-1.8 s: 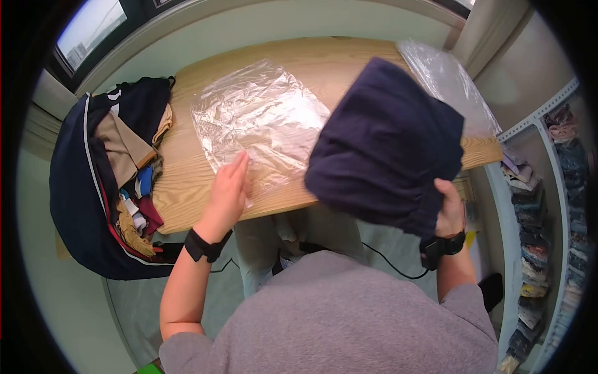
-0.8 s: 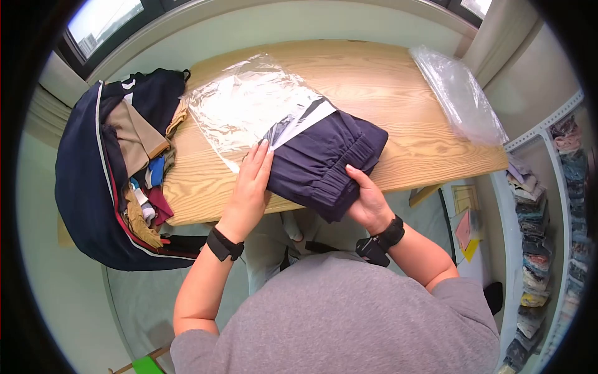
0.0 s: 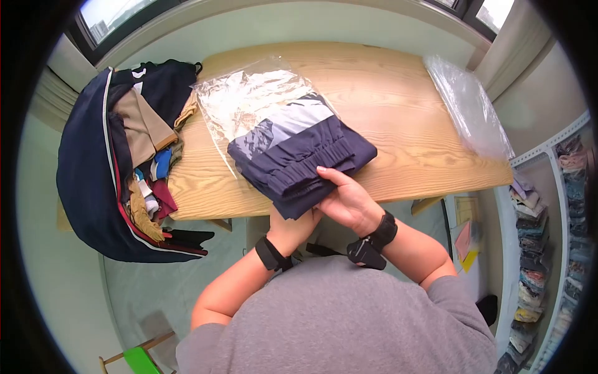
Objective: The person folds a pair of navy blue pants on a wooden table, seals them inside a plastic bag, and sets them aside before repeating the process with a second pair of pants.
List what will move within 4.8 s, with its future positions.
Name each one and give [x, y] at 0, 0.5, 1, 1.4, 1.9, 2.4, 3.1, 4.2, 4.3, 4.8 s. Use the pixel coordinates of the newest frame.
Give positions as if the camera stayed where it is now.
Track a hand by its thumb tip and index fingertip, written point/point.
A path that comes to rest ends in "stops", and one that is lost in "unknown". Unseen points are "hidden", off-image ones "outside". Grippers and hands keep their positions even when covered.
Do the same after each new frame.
plain navy folded pants: [301, 155] [263, 112] [276, 104] [268, 97] [269, 97] [287, 150] stops
clear plastic bag: [266, 117] [266, 115] [282, 117] [277, 116] [279, 117] [281, 133] [301, 181] [293, 156] stops
left hand: [324, 204]/[321, 186] [325, 205]/[314, 182] [313, 219]/[303, 192] [304, 222]/[291, 193] [297, 226]/[289, 194] [208, 152]/[213, 170] [216, 210]/[218, 192] [230, 203]/[234, 203] [225, 201]/[230, 202] [215, 202]/[222, 208]
right hand: [319, 167]/[303, 163] [274, 119]/[264, 115] [277, 129]/[271, 118] [269, 108]/[255, 120] [266, 139]/[262, 130] [342, 121]/[343, 128] [382, 191]/[380, 179] [368, 172]/[356, 179] [369, 172]/[357, 182] [370, 165]/[361, 176]

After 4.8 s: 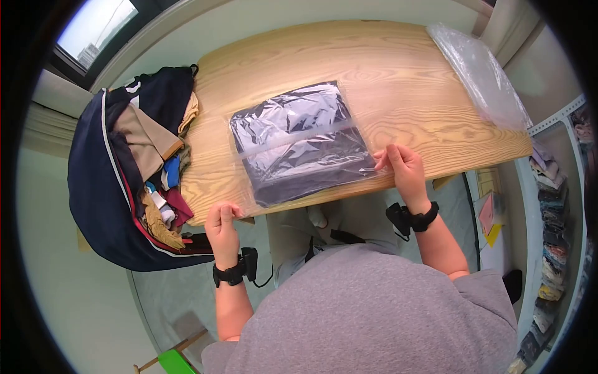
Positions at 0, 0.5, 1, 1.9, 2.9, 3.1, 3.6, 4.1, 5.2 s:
plain navy folded pants: [300, 143] [300, 143] [300, 143] [300, 143] [300, 143] [300, 143] [300, 143] [292, 139] [275, 93]
clear plastic bag: [301, 145] [302, 147] [299, 144] [290, 143] [290, 141] [289, 141] [293, 142] [290, 139] [269, 95]
left hand: [228, 205]/[236, 210] [230, 189]/[240, 205] [250, 189]/[244, 166] unknown
right hand: [387, 147]/[378, 160] [382, 137]/[378, 148] [307, 171]/[305, 144] [317, 162]/[305, 139] [333, 165]/[313, 142] [333, 165]/[313, 142] [343, 162]/[314, 138] [370, 181]/[347, 157] [328, 87]/[327, 91]

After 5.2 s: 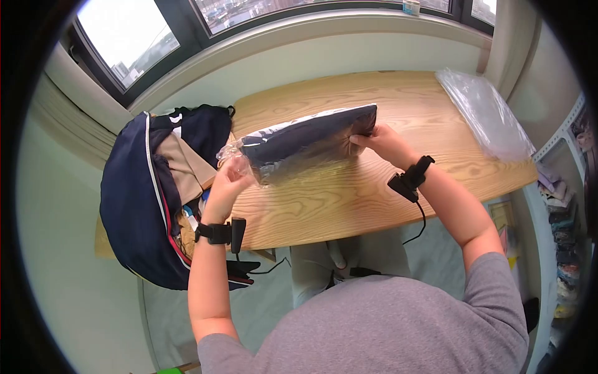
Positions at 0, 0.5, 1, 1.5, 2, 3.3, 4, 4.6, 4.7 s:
plain navy folded pants: [308, 142] [330, 167] [338, 183] [338, 183] [336, 184] [321, 97] [316, 88] stops
clear plastic bag: [305, 143] [326, 167] [334, 183] [335, 183] [334, 184] [320, 98] [315, 88] stops
left hand: [248, 171]/[249, 152] [264, 167]/[268, 175] [275, 191]/[277, 196] [271, 176]/[273, 183] [277, 179]/[277, 186] [263, 219]/[271, 223] [242, 212]/[256, 216] [161, 191]/[148, 188] [156, 191]/[147, 189]
right hand: [351, 138]/[351, 141] [365, 133]/[365, 142] [379, 164]/[379, 168] [379, 168]/[377, 174] [380, 156]/[380, 164] [326, 112]/[310, 106] [301, 161]/[295, 161] [326, 165]/[319, 166] [326, 165]/[319, 166]

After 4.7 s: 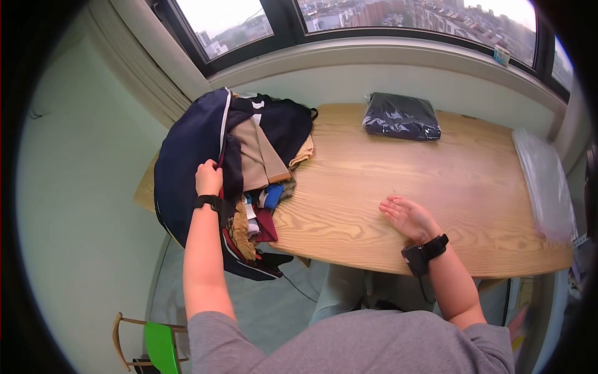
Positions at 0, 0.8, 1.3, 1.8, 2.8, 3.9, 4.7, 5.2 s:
navy track pants with red and white stripes: [188, 176] [199, 181] [246, 220] [268, 229] [230, 271] [213, 287] [234, 291] [245, 289]
left hand: [221, 169]/[212, 163] [248, 226]/[251, 213] [238, 231]/[227, 210] [205, 186]/[193, 174] [136, 272]/[133, 261] [147, 281]/[149, 281] [247, 299]/[223, 272] [227, 285]/[216, 259]
right hand: [396, 199]/[389, 198] [351, 206]/[337, 211] [307, 205]/[301, 205] [336, 213]/[330, 212] [259, 221]/[255, 215] [227, 235]/[231, 232] [229, 284]/[230, 276] [236, 274]/[228, 264]

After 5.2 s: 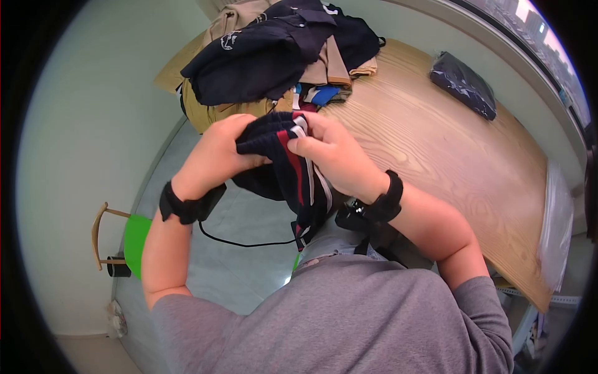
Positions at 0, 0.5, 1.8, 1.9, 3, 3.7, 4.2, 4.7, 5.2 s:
navy track pants with red and white stripes: [288, 168] [239, 99] [170, 115] [164, 115] [419, 177] [461, 188] [491, 200] [471, 200] [463, 190]
left hand: [261, 161]/[260, 124] [172, 8]/outside unknown
right hand: [289, 143]/[278, 132] [325, 143]/[329, 124] [319, 185]/[318, 176] [329, 189]/[327, 181] [513, 171]/[513, 163] [527, 243]/[528, 249] [575, 231]/[575, 229] [560, 266]/[561, 267] [519, 215]/[518, 196]

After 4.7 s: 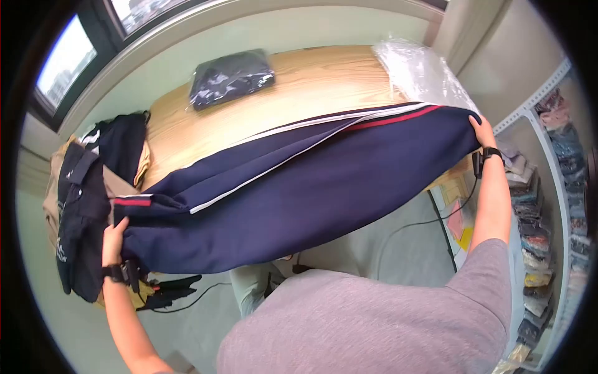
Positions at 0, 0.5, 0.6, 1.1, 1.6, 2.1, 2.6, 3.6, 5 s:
navy track pants with red and white stripes: [297, 190] [273, 199] [275, 198] [270, 198] [278, 191] [295, 184] [274, 190] [267, 193] [261, 207]
left hand: [124, 219]/[127, 221] [152, 224]/[151, 198] [152, 212]/[151, 199] [146, 193]/[139, 193] [133, 203]/[129, 202] [130, 218]/[129, 206] [128, 209]/[124, 199] [275, 230]/[269, 200] [216, 272]/[221, 257]
right hand: [469, 115]/[472, 113] [363, 147]/[348, 128] [344, 147]/[330, 128] [337, 132]/[328, 121] [329, 119]/[332, 113] [396, 106]/[393, 104] [355, 159]/[336, 136] [312, 210]/[310, 203] [295, 272]/[279, 251]

